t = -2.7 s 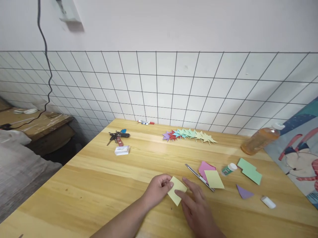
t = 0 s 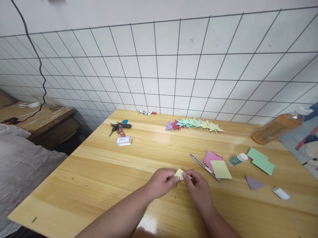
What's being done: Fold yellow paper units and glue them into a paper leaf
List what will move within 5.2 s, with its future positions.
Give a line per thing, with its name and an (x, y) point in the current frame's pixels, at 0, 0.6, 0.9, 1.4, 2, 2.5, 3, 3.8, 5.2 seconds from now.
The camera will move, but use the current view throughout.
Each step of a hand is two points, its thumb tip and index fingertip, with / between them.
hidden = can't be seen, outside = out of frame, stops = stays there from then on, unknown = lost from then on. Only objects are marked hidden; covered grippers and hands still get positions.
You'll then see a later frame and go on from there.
small yellow folding paper: (179, 174) (182, 174) (181, 173) (176, 166) (181, 173) (192, 168) (186, 172) (181, 172) (178, 180)
left hand: (180, 178)/(177, 187) (178, 174)/(178, 185) (178, 173)/(176, 183) (173, 168)/(174, 177) (178, 176)/(177, 185) (175, 171)/(175, 176) (178, 177)/(179, 169) (175, 169)/(176, 179) unknown
right hand: (184, 173)/(182, 179) (180, 176)/(179, 177) (186, 174)/(188, 182) (188, 172)/(186, 167) (181, 176)/(179, 175) (191, 171)/(190, 170) (185, 176)/(185, 178) (187, 172)/(188, 178) (184, 179)/(181, 180)

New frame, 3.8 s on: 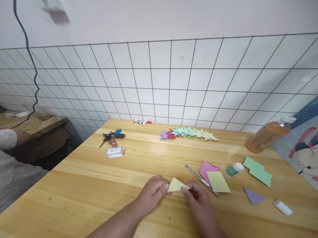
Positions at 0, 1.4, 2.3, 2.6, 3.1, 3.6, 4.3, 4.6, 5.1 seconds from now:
small yellow folding paper: (176, 186) (173, 195) (175, 186) (175, 186) (179, 184) (179, 184) (179, 183) (180, 186) (183, 190)
right hand: (183, 186)/(184, 193) (180, 194)/(176, 196) (181, 200)/(171, 194) (177, 195)/(175, 197) (180, 190)/(180, 194) (181, 189)/(181, 194) (180, 190)/(183, 180) (176, 193)/(174, 189) (177, 192)/(175, 191)

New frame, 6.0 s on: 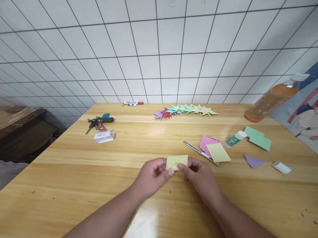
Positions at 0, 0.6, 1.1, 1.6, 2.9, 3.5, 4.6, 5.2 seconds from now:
small yellow folding paper: (177, 162) (173, 164) (176, 170) (179, 164) (176, 173) (178, 174) (177, 171) (175, 174)
right hand: (178, 165)/(186, 174) (176, 169)/(182, 176) (177, 170)/(177, 157) (180, 165)/(182, 157) (179, 169)/(174, 166) (183, 174)/(176, 173) (177, 167)/(175, 168) (177, 169)/(175, 172)

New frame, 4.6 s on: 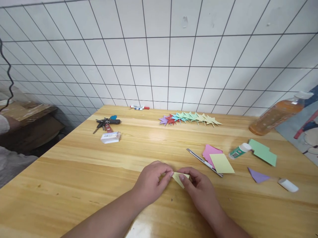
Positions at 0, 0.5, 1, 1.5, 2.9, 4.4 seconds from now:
small yellow folding paper: (179, 178) (178, 182) (181, 175) (177, 191) (175, 175) (180, 186)
left hand: (172, 173)/(172, 178) (173, 178)/(174, 181) (177, 175)/(176, 174) (178, 185)/(169, 194) (176, 177)/(170, 183) (180, 186)/(175, 194)
right hand: (180, 175)/(177, 175) (180, 176)/(178, 179) (188, 168)/(187, 175) (179, 179)/(172, 175) (178, 177)/(178, 182) (179, 177)/(180, 182)

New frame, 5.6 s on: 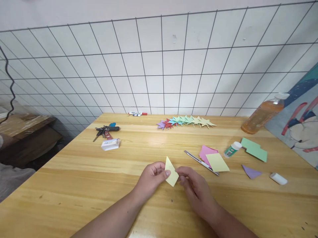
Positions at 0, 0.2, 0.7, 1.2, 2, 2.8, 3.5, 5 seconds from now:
left hand: (172, 171)/(171, 175) (174, 173)/(171, 177) (174, 175)/(176, 174) (176, 180)/(173, 186) (175, 177)/(174, 188) (178, 181)/(176, 189) (176, 179)/(176, 191) (169, 176)/(174, 161)
right hand: (182, 179)/(174, 173) (180, 184)/(170, 180) (179, 181)/(176, 182) (178, 179)/(180, 183) (178, 175)/(181, 181) (175, 179)/(178, 181) (175, 179)/(181, 184) (178, 186)/(172, 169)

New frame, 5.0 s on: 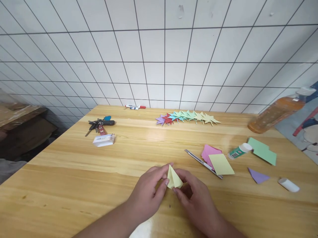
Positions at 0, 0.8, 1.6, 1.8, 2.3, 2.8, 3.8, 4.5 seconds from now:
small yellow folding paper: (173, 178) (173, 182) (171, 177) (171, 176) (178, 178) (175, 174) (178, 194) (172, 177)
left hand: (168, 180)/(174, 163) (168, 190)/(177, 167) (169, 176)/(173, 169) (170, 174)/(172, 171) (171, 178)/(177, 181) (172, 176)/(171, 185) (175, 195)/(171, 205) (170, 175)/(164, 185)
right hand: (178, 190)/(171, 171) (176, 188)/(167, 181) (179, 187)/(173, 170) (180, 192)/(175, 167) (178, 181)/(177, 171) (189, 174)/(178, 170) (181, 182)/(183, 192) (187, 176)/(187, 164)

